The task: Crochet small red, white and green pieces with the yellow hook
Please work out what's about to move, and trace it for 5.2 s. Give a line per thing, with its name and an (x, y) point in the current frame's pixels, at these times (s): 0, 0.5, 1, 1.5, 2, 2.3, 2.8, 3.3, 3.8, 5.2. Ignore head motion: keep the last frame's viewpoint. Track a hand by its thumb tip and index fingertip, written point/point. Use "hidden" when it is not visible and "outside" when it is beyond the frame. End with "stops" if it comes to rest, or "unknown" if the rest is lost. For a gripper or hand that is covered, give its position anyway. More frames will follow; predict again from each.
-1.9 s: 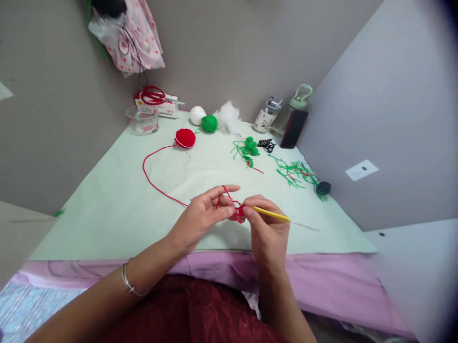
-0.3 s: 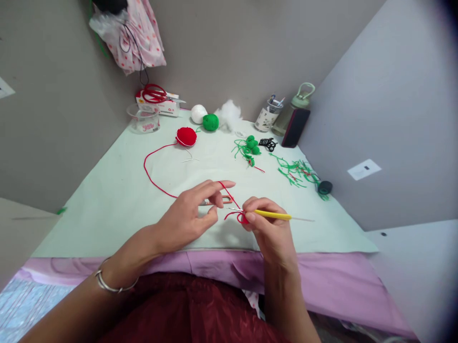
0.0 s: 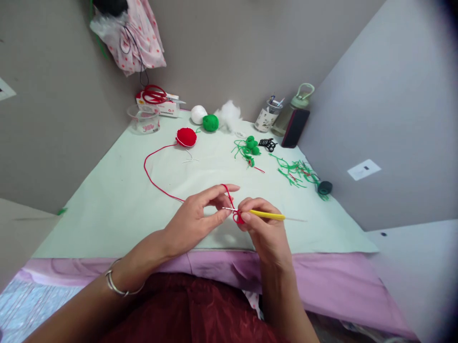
yellow crochet hook: (267, 214) (266, 215) (271, 214) (270, 214) (271, 218) (270, 221) (271, 212) (274, 207) (274, 208) (267, 218)
small red crochet piece with working yarn: (239, 217) (239, 217) (241, 212) (241, 209) (240, 207) (239, 204) (241, 204) (238, 203) stops
left hand: (232, 209)/(240, 190) (230, 207)/(235, 189) (227, 208)/(238, 196) (238, 199)/(234, 183) (238, 207)/(242, 191) (239, 202)/(239, 189) (241, 203)/(235, 178) (240, 203)/(235, 176) (239, 202)/(235, 179) (234, 198)/(229, 177)
right hand: (239, 213)/(243, 213) (239, 214)/(244, 215) (243, 207)/(246, 207) (242, 205)/(246, 205) (242, 203)/(246, 204) (241, 203)/(244, 204) (251, 203)/(247, 199) (252, 202)/(248, 201) (252, 201)/(245, 199) (240, 204)/(244, 205)

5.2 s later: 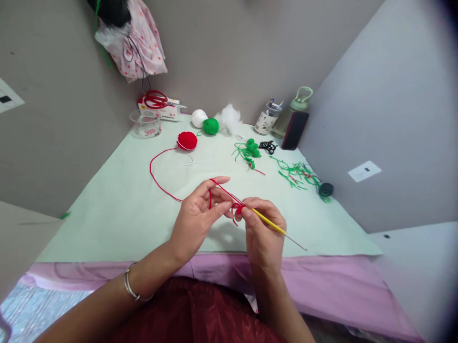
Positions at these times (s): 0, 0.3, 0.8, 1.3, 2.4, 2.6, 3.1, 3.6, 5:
yellow crochet hook: (268, 221) (268, 220) (265, 221) (273, 221) (284, 208) (289, 216) (282, 240) (267, 246) (289, 223)
left hand: (236, 201)/(230, 181) (238, 203)/(234, 181) (238, 205)/(236, 187) (237, 205)/(224, 175) (240, 205)/(231, 183) (237, 205)/(228, 181) (238, 201)/(230, 178) (240, 205)/(233, 178) (236, 203)/(238, 189)
right hand: (241, 207)/(245, 208) (242, 204)/(247, 205) (240, 204)/(245, 204) (246, 208)/(245, 206) (266, 204)/(254, 203) (265, 208)/(252, 205) (251, 219)/(245, 213) (245, 219)/(240, 210) (265, 212)/(259, 209)

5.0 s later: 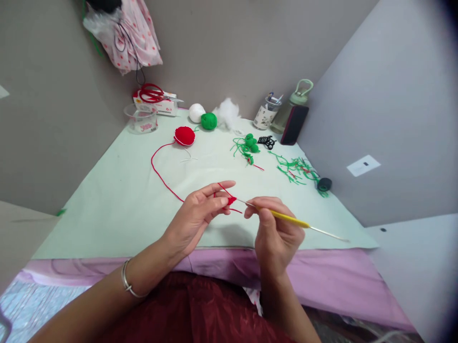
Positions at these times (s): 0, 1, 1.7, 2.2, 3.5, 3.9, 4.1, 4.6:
yellow crochet hook: (286, 217) (286, 208) (286, 209) (283, 206) (279, 220) (271, 219) (284, 213) (289, 217)
left hand: (233, 198)/(236, 183) (240, 205)/(237, 184) (242, 209)/(238, 188) (242, 210)/(237, 188) (241, 206)/(232, 177) (241, 207)/(231, 179) (238, 203)/(235, 188) (231, 200)/(231, 197)
right hand: (263, 206)/(256, 204) (267, 203)/(258, 204) (267, 205)/(257, 208) (265, 201)/(256, 206) (250, 206)/(243, 202) (246, 208)/(240, 203) (256, 204)/(250, 201) (262, 206)/(255, 204)

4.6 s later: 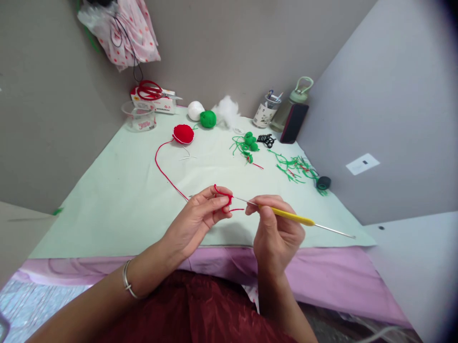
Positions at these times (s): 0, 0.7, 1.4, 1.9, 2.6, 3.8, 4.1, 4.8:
yellow crochet hook: (289, 215) (287, 216) (286, 216) (285, 216) (281, 207) (287, 222) (276, 246) (291, 221)
small red crochet piece with working yarn: (229, 199) (228, 200) (228, 202) (228, 205) (237, 204) (235, 205) (237, 205) (232, 199)
left hand: (231, 198)/(231, 195) (230, 198)/(229, 196) (232, 196)/(230, 198) (234, 198)/(231, 199) (243, 206)/(239, 191) (238, 204)/(237, 183) (239, 207)/(236, 180) (233, 197)/(234, 182)
right hand: (262, 204)/(255, 203) (259, 204)/(252, 203) (258, 206)/(251, 204) (258, 206)/(249, 205) (259, 200)/(253, 199) (256, 212)/(247, 206) (247, 217)/(243, 210) (261, 210)/(254, 205)

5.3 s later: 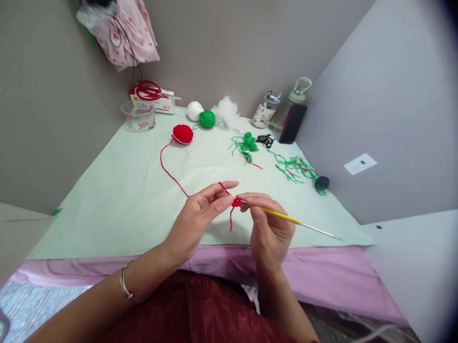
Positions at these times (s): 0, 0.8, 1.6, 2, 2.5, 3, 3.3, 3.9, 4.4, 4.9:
yellow crochet hook: (279, 214) (279, 211) (280, 206) (286, 208) (278, 203) (245, 244) (284, 211) (275, 228) (281, 207) (285, 208)
right hand: (252, 205)/(245, 203) (253, 203)/(248, 202) (260, 201)/(252, 201) (261, 201)/(253, 199) (256, 200)/(249, 199) (238, 216)/(229, 209) (260, 204)/(251, 203) (246, 209)/(242, 203) (258, 204)/(250, 204) (264, 203)/(254, 203)

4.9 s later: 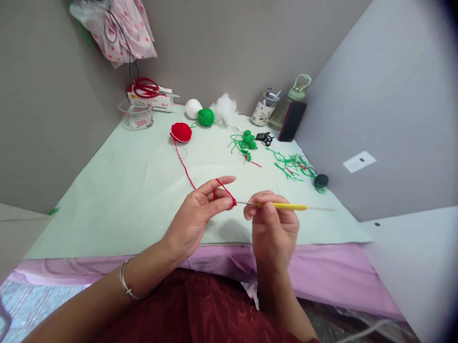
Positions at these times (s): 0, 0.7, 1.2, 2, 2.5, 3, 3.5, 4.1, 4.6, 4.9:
yellow crochet hook: (283, 206) (281, 227) (277, 214) (278, 205) (280, 205) (285, 203) (284, 206) (284, 205) (277, 203) (283, 210)
left hand: (234, 197)/(234, 180) (236, 200)/(234, 182) (240, 204)/(241, 189) (234, 197)/(233, 181) (233, 197)/(232, 179) (236, 202)/(237, 182) (234, 198)/(236, 182) (234, 196)/(236, 183) (235, 198)/(235, 181) (239, 204)/(238, 182)
right hand: (263, 201)/(252, 201) (246, 213)/(238, 204) (252, 203)/(244, 200) (258, 200)/(250, 200) (260, 200)/(250, 200) (267, 200)/(254, 200) (261, 201)/(250, 200) (262, 200)/(250, 198) (255, 199)/(246, 198) (255, 201)/(248, 198)

